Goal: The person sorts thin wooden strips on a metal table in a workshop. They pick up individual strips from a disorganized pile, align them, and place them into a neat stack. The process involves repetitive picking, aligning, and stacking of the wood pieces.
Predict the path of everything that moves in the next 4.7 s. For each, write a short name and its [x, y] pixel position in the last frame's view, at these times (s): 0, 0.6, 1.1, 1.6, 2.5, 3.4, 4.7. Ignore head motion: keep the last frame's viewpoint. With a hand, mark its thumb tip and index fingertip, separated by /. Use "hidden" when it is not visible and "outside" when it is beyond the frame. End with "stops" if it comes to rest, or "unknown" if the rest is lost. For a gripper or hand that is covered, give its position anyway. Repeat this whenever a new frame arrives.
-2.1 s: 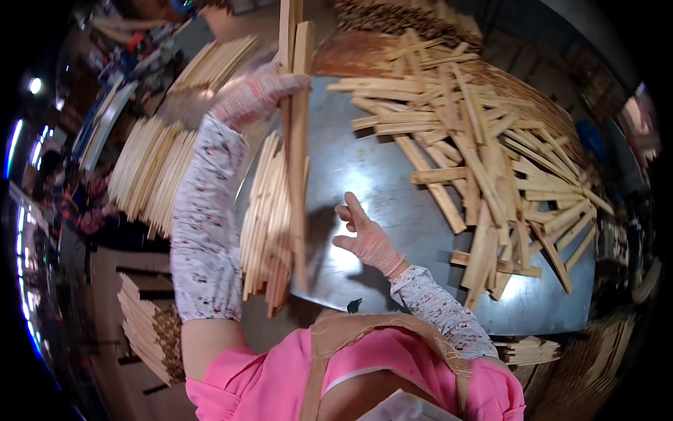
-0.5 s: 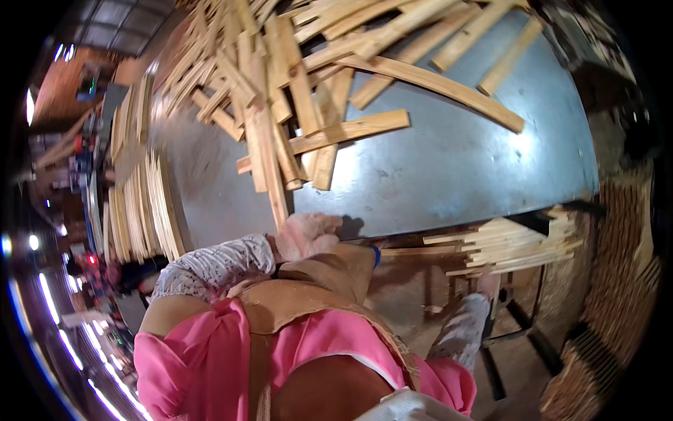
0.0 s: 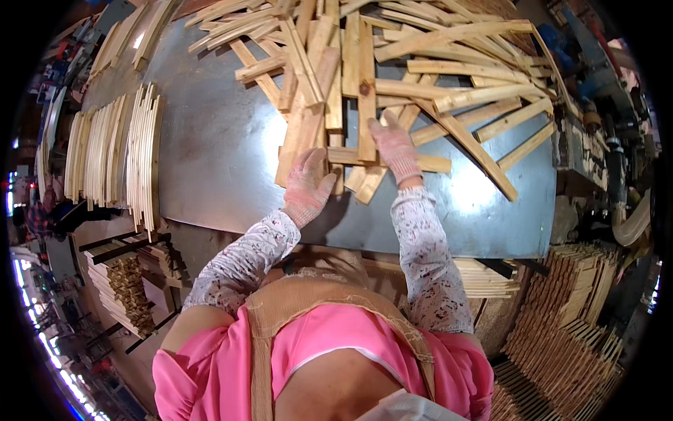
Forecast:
wooden strip with dark knot: [366, 89] [230, 118] [483, 257] [439, 301] hidden hidden hidden
long wooden strip: [318, 121] [294, 144] [295, 162] [272, 162] [241, 175] [174, 154] [154, 155]
flat wooden strip: [379, 159] [379, 159] [379, 159] [379, 159] [358, 161] [180, 155] [159, 159]
left hand: [328, 177]/[318, 151] [273, 149]/[280, 143] [312, 177]/[309, 153] [294, 176]/[288, 148] [214, 225]/[227, 209] [195, 190]/[182, 180] [173, 176]/[165, 163]
right hand: [369, 128]/[381, 120] [271, 195]/[279, 182] [433, 273]/[440, 267] [437, 303]/[438, 306] [390, 170]/[387, 154] [191, 156]/[198, 148] [272, 105]/[288, 86]

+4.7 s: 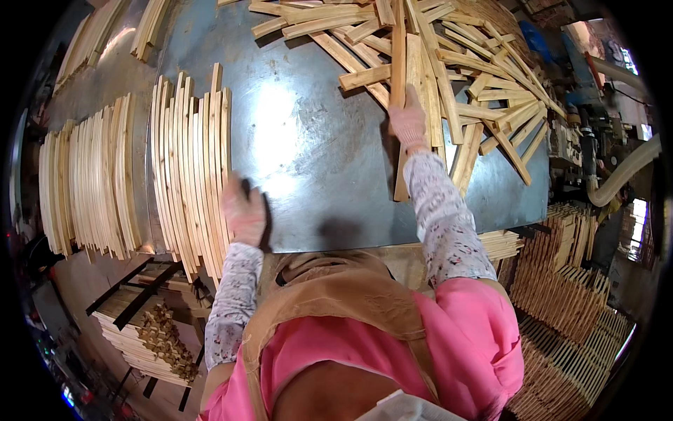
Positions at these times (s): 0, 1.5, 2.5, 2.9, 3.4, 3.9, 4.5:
narrow wooden strip: [400, 100] [228, 160] [228, 160] hidden hidden hidden hidden
pair of wooden strips: hidden [407, 107] [459, 186] [532, 54] outside outside hidden
loose bunch of wooden strips: [310, 19] [310, 19] [310, 19] [310, 19] [302, 1] [374, 70] [400, 162]
left hand: [255, 189]/[235, 173] [234, 207]/[217, 188] [279, 131]/[267, 111] [275, 15]/[261, 4] outside [361, 57]/[352, 36] [336, 131]/[331, 121]
right hand: [383, 108]/[397, 91] [430, 175]/[443, 160] [531, 237]/[527, 218] [570, 128]/[576, 109] outside [374, 9]/[380, 9] [458, 117]/[470, 105]

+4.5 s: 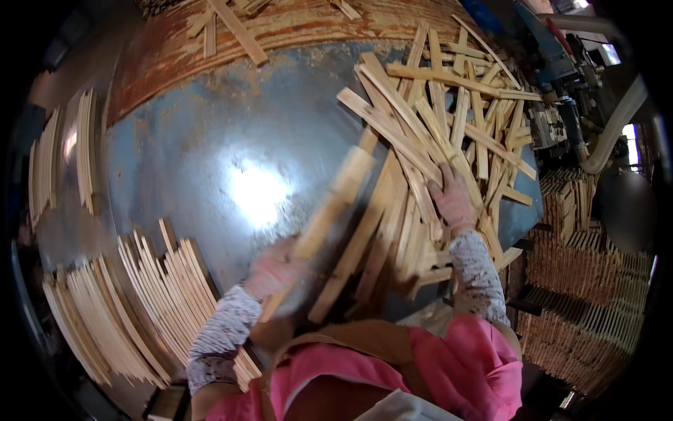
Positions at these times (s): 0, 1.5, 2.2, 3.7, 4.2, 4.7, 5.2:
pale wooden strip: [321, 226] [226, 269] stops
wooden strip: hidden [311, 145] [179, 106] hidden hidden hidden hidden
wooden strip: hidden hidden hidden [288, 65] [298, 7] hidden hidden
wooden strip: hidden hidden hidden hidden hidden [314, 53] [293, 20]
left hand: [305, 259]/[298, 242] [294, 264]/[277, 246] [253, 324]/[227, 321] [253, 334]/[225, 327] [251, 326]/[223, 324] [254, 333]/[227, 327] [256, 330]/[231, 328]
right hand: [432, 183]/[444, 163] [356, 191]/[357, 177] [240, 113]/[234, 101] [319, 93]/[325, 88] [327, 37]/[334, 31] [332, 70]/[340, 69] [299, 39]/[307, 24]

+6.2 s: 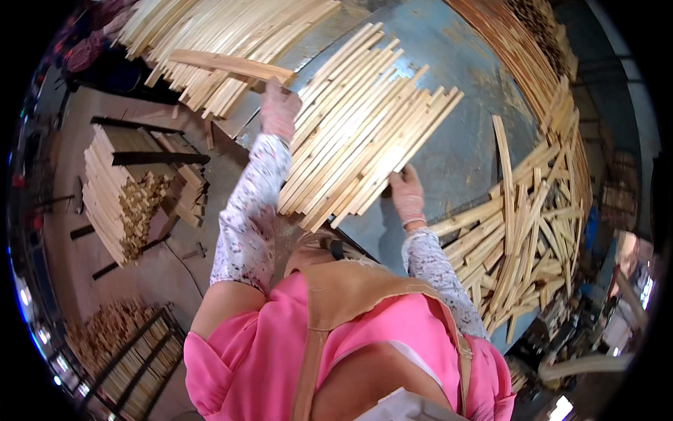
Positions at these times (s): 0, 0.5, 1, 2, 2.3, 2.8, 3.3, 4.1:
reddish wooden strip: [231, 67] [408, 153] [428, 236] [469, 264] [464, 247] [406, 207] [419, 189] [477, 347]
thin wooden strip: hidden hidden hidden [490, 241] [461, 245] [399, 195] [415, 171] [483, 341]
thin wooden strip: hidden hidden hidden hidden hidden [332, 112] [341, 90] [494, 340]
left hand: [284, 85]/[283, 83] [367, 164]/[366, 159] [413, 90]/[415, 80] [552, 190]/[548, 161] [517, 179]/[508, 149] [387, 75]/[392, 61] [418, 4]/[426, 5] [546, 319]/[548, 305]
right hand: [400, 171]/[404, 165] [447, 159]/[449, 133] [417, 253]/[419, 250] [447, 279]/[477, 253] [428, 273]/[451, 251] [378, 237]/[392, 226] [387, 216]/[412, 200] [451, 361]/[470, 350]

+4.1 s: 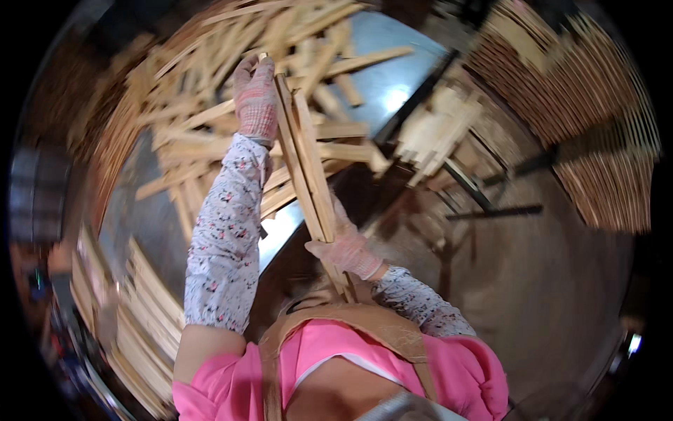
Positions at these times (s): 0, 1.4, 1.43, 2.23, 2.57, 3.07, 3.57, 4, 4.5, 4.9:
row of aligned wooden strips: [156, 300] [156, 300] [156, 300] [172, 298] [160, 288] [159, 281] [173, 281] [175, 280] [168, 280] [168, 280]
tan wooden strip: hidden hidden hidden hidden hidden hidden hidden hidden [149, 260] [154, 283]
left hand: [262, 62]/[255, 59] [188, 350]/[182, 354] [190, 349]/[186, 353] [179, 307]/[181, 304] [160, 293]/[155, 293] [143, 270]/[138, 267] [142, 244]/[139, 239] [140, 246]/[138, 242] [98, 247]/[98, 245] [107, 268]/[111, 269]
right hand: [311, 247]/[330, 191] [324, 252]/[325, 249] [314, 256]/[315, 253] [182, 259]/[191, 250] [156, 236]/[148, 226] [145, 224]/[143, 219] [142, 230]/[139, 222] [140, 229]/[141, 221] [116, 243]/[127, 239] [133, 284]/[141, 283]

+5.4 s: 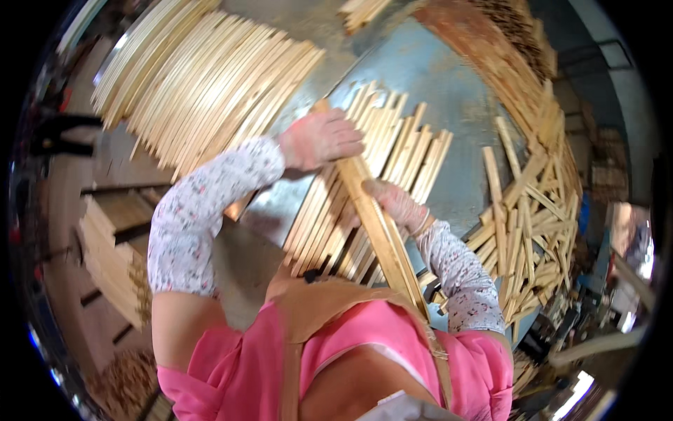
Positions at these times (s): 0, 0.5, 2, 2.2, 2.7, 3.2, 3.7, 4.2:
row of aligned wooden strips: [363, 184] [363, 184] [361, 203] [386, 177] [348, 174] [312, 169] [308, 152] [327, 151]
tan wooden strip: [363, 200] [501, 63] hidden hidden hidden hidden hidden hidden
tan wooden strip: [397, 247] [455, 224] hidden hidden hidden hidden hidden hidden
short wooden strip: hidden hidden hidden hidden hidden hidden [341, 161] [406, 145]
left hand: [333, 161]/[355, 144] [469, 140]/[481, 102] [342, 169]/[326, 143] [369, 115]/[359, 81] [298, 123]/[303, 102] [252, 172]/[253, 163] [314, 211]/[303, 185] [375, 208]/[383, 187]
right hand: [365, 186]/[360, 196] [448, 204]/[446, 208] [405, 176]/[414, 175] [451, 148]/[465, 136] [394, 199]/[420, 175] [338, 225]/[349, 206] [377, 99]/[384, 90] [408, 165]/[388, 162]

